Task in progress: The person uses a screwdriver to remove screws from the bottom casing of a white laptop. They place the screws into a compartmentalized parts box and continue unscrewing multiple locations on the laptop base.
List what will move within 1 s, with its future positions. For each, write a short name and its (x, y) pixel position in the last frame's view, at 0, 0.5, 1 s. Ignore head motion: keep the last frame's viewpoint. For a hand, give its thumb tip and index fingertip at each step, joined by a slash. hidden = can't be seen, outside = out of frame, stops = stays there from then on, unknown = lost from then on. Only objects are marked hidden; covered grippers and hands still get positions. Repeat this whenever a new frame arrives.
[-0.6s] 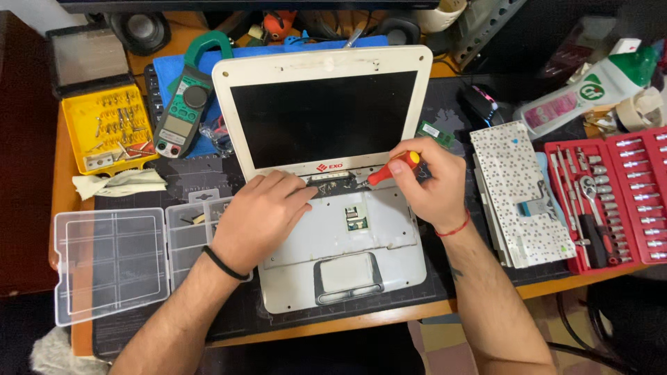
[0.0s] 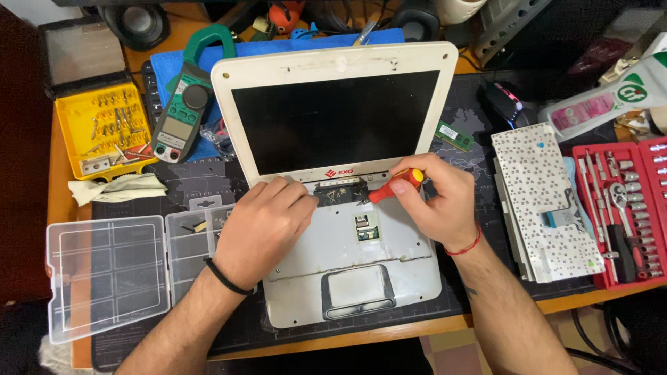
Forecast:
red and yellow screwdriver: (389, 190) (413, 176) (412, 171)
left hand: (310, 201)/(305, 210) (312, 198)/(314, 199) (317, 205)/(315, 210)
right hand: (393, 175)/(392, 173) (451, 158)/(423, 158) (419, 168)/(423, 146)

